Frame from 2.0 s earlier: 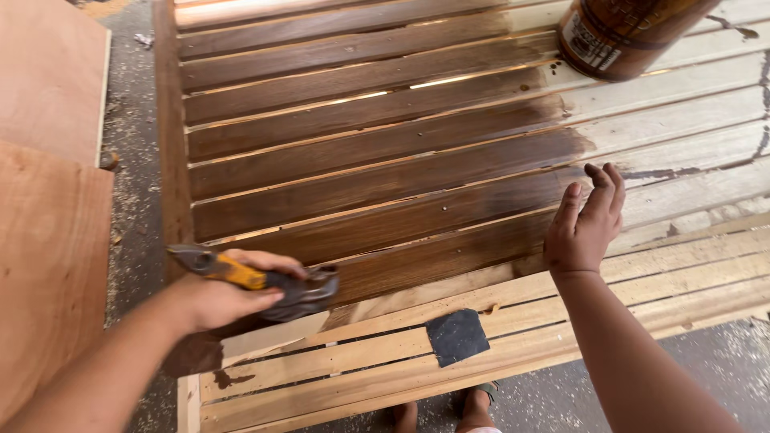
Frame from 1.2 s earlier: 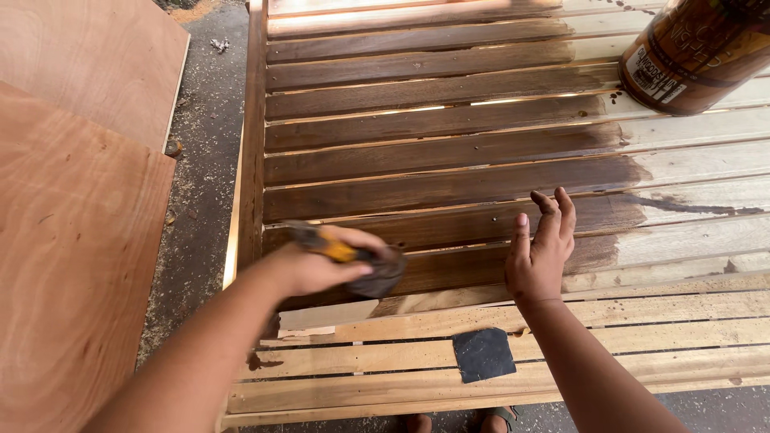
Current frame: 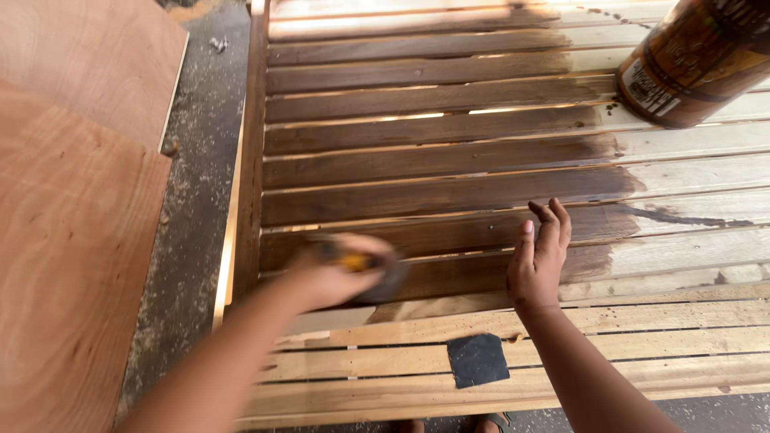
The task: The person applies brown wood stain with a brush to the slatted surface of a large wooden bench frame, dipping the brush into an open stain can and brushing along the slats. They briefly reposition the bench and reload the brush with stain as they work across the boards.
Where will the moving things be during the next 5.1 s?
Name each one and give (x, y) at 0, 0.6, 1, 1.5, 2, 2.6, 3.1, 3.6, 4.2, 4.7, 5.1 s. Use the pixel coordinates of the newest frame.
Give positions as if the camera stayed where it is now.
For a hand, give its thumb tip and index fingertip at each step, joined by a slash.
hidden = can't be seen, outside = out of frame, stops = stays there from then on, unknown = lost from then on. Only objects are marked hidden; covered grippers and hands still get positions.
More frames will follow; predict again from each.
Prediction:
cloth-wrapped paintbrush with yellow handle: (357, 262) (445, 284) (617, 249) (375, 292) (478, 303) (291, 305) (277, 309) (339, 297) (319, 288) (564, 256) (421, 283)
left hand: (382, 274)/(396, 263) (448, 299)/(445, 282) (644, 268)/(653, 253) (399, 315)/(412, 298) (502, 318)/(522, 303) (321, 332)/(338, 325) (292, 332)/(303, 331) (337, 322)/(354, 321) (318, 312)/(328, 315) (579, 278)/(587, 270) (427, 309)/(441, 308)
right hand: (530, 223)/(532, 206) (646, 242)/(635, 216) (699, 264)/(691, 237) (609, 266)/(617, 241) (623, 279)/(645, 257) (521, 268)/(540, 239) (455, 248)/(468, 220) (481, 249)/(490, 225) (539, 247)/(543, 223) (648, 277)/(666, 254) (643, 277)/(666, 256)

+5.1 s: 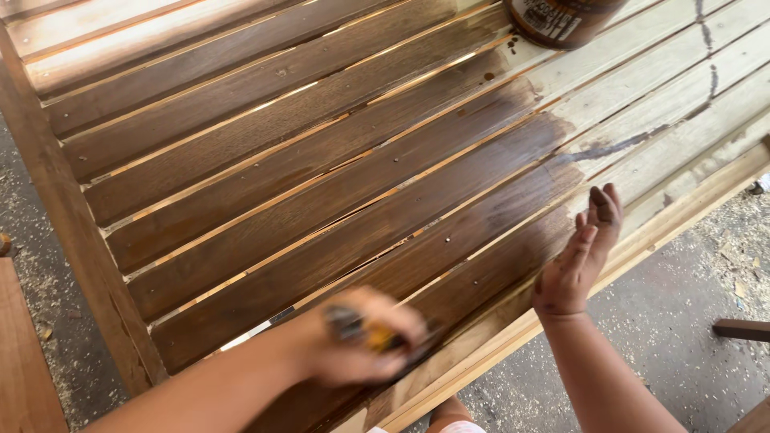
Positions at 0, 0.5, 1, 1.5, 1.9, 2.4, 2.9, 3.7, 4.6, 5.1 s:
cloth-wrapped paintbrush with yellow handle: (380, 338) (467, 298) (591, 202) (419, 322) (447, 296) (575, 204) (404, 264) (696, 36) (685, 24) (556, 103)
open brown can of wood stain: (563, 20) (563, 20) (563, 20) (563, 20) (563, 20) (563, 20) (563, 20) (563, 20) (563, 20) outside
left hand: (399, 368)/(414, 357) (461, 330)/(456, 320) (595, 229)/(605, 211) (412, 357)/(425, 343) (433, 340)/(428, 332) (580, 233)/(589, 222) (415, 279)/(421, 269) (681, 37)/outside (649, 56)/(642, 28) (535, 106)/(508, 97)
right hand: (594, 226)/(600, 189) (694, 224)/(682, 188) (720, 217)/(703, 182) (636, 215)/(623, 179) (633, 194)/(628, 165) (629, 208)/(628, 172) (596, 180)/(610, 161) (758, 127)/outside (670, 21)/(657, 4) outside

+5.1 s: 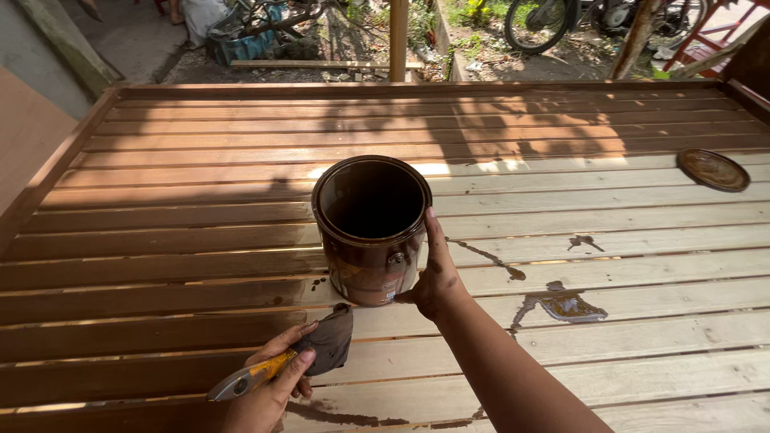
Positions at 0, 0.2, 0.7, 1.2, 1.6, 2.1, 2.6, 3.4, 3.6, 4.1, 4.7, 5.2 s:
cloth-wrapped paintbrush with yellow handle: (286, 358) (275, 358) (312, 324) (453, 287) (559, 274) (590, 290) (641, 310) (680, 324) stops
open brown can of wood stain: (373, 232) (372, 231) (425, 221) (627, 211) (640, 214) (658, 212) stops
large slatted wooden bench frame: (421, 241) (421, 241) (421, 241) (421, 241) (421, 241) (421, 241) (421, 241) (421, 241) (421, 241) (421, 241) (664, 307) (659, 308)
left hand: (311, 350)/(315, 330) (277, 335)/(286, 326) (303, 312)/(315, 296) (449, 284)/(454, 270) (545, 289)/(545, 268) (566, 306)/(586, 294) (632, 336)/(632, 327) outside/(652, 425) outside/(667, 427) outside outside outside
right hand: (430, 212)/(409, 219) (406, 221)/(398, 230) (442, 251)/(429, 241) (621, 216)/(607, 216) (650, 203)/(634, 224) (677, 297)/(716, 323) (717, 380)/(750, 380) outside outside outside outside/(738, 413) outside/(706, 420)

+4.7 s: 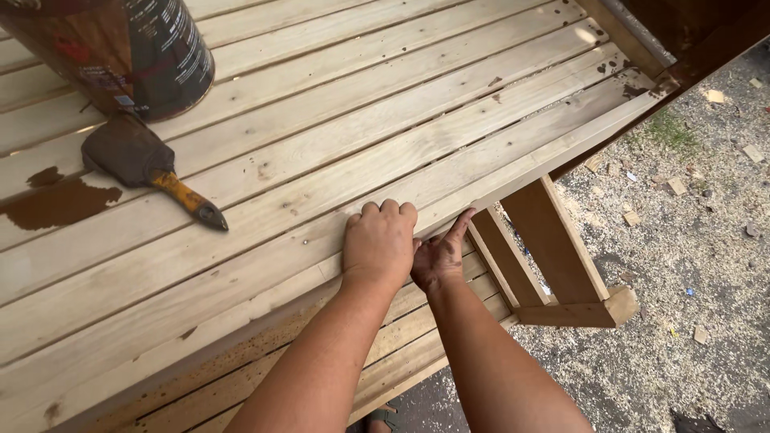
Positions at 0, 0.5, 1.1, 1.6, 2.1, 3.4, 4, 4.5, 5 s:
large slatted wooden bench frame: (301, 144) (300, 150) (283, 157) (99, 152) outside outside (3, 160) (25, 148) (101, 158)
left hand: (415, 242)/(404, 222) (389, 265)/(376, 246) (377, 270)/(365, 250) (285, 301)/(252, 270) (103, 383)/(43, 359) (191, 338)/(166, 318) (207, 328)/(183, 313) (240, 338)/(213, 311) (224, 345)/(204, 323)
right hand: (478, 212)/(424, 220) (453, 240)/(400, 237) (447, 244)/(396, 252) (351, 277)/(312, 263) (260, 309)/(207, 284) (324, 276)/(290, 268) (335, 270)/(298, 256) (350, 269)/(315, 277) (328, 296)/(299, 288)

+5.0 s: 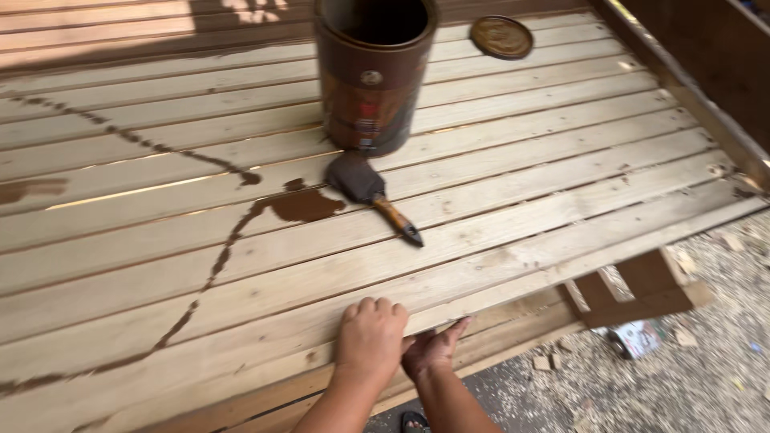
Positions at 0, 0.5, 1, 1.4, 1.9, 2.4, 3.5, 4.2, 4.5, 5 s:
cloth-wrapped paintbrush with yellow handle: (373, 196) (373, 196) (367, 196) (303, 147) (379, 8) (394, 99) (305, 41) (125, 114) (145, 93) (267, 66)
open brown can of wood stain: (374, 70) (374, 70) (374, 70) (374, 70) (379, 89) (377, 84) (412, 57) (378, 82) stops
large slatted wooden bench frame: (301, 180) (272, 170) stops
left hand: (408, 342)/(395, 320) (416, 306)/(391, 303) (386, 218)/(391, 209) (332, 156)/(319, 156) (387, 50)/(380, 48) (376, 136)/(369, 132) (288, 69)/(294, 67) (119, 112)/(132, 108) (149, 89)/(159, 90) (285, 73)/(285, 73)
right hand: (464, 320)/(424, 312) (488, 322)/(457, 301) (479, 234)/(552, 217) (422, 133)/(468, 103) (416, 105)/(434, 80) (411, 128)/(439, 105) (445, 61)/(477, 47) (331, 160)/(340, 143) (306, 145)/(320, 121) (309, 152)/(328, 124)

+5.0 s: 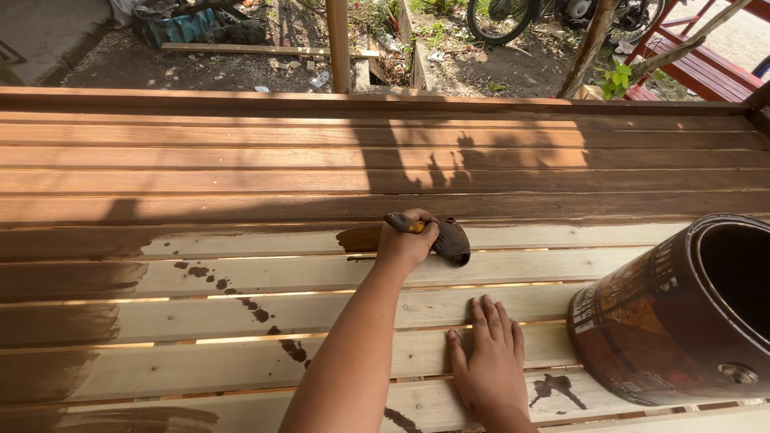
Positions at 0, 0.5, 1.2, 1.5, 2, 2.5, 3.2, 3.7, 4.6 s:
cloth-wrapped paintbrush with yellow handle: (431, 232) (180, 231) (340, 251) (166, 241) (213, 250) (245, 239) (422, 231) (277, 235) (109, 238)
left hand: (436, 226)/(434, 224) (192, 221)/(196, 218) (354, 257)/(350, 234) (192, 247)/(187, 241) (227, 242)/(224, 241) (267, 230)/(271, 237) (433, 210)/(433, 214) (280, 221)/(285, 223) (134, 223)/(120, 224)
right hand: (453, 333)/(479, 299) (456, 326)/(481, 294) (463, 321)/(485, 289) (461, 324)/(485, 290) (467, 322)/(491, 289) (466, 326)/(489, 291) (459, 331)/(484, 297) (452, 337)/(480, 302) (448, 336)/(476, 299)

